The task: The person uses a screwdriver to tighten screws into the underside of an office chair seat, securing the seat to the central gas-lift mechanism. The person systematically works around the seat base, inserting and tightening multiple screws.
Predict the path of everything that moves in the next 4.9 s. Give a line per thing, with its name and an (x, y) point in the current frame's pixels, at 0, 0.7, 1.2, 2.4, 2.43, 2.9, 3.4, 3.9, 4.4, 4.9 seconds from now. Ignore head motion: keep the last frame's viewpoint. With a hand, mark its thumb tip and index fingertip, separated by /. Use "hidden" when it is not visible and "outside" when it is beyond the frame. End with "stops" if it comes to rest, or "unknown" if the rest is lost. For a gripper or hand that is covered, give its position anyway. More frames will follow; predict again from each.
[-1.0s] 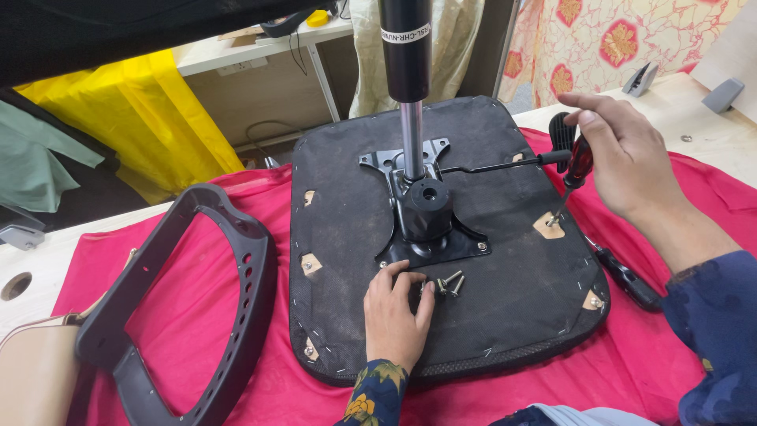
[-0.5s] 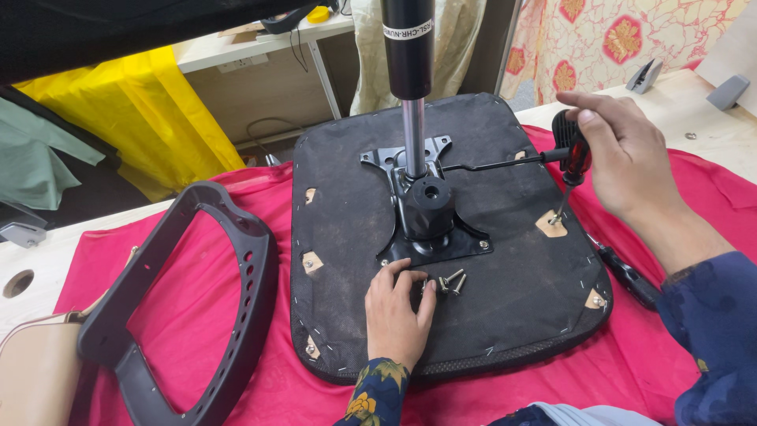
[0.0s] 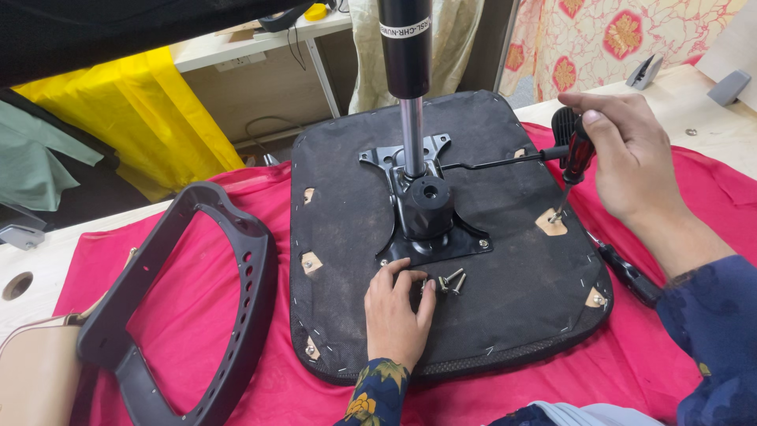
right hand: (593, 112)/(568, 96) (570, 120)/(558, 100) (580, 118)/(572, 99) (583, 121)/(576, 100) (579, 120)/(574, 101) (588, 121)/(575, 102) (583, 123)/(577, 104) (601, 113)/(591, 98) (596, 115)/(585, 104) (592, 116)/(581, 102)

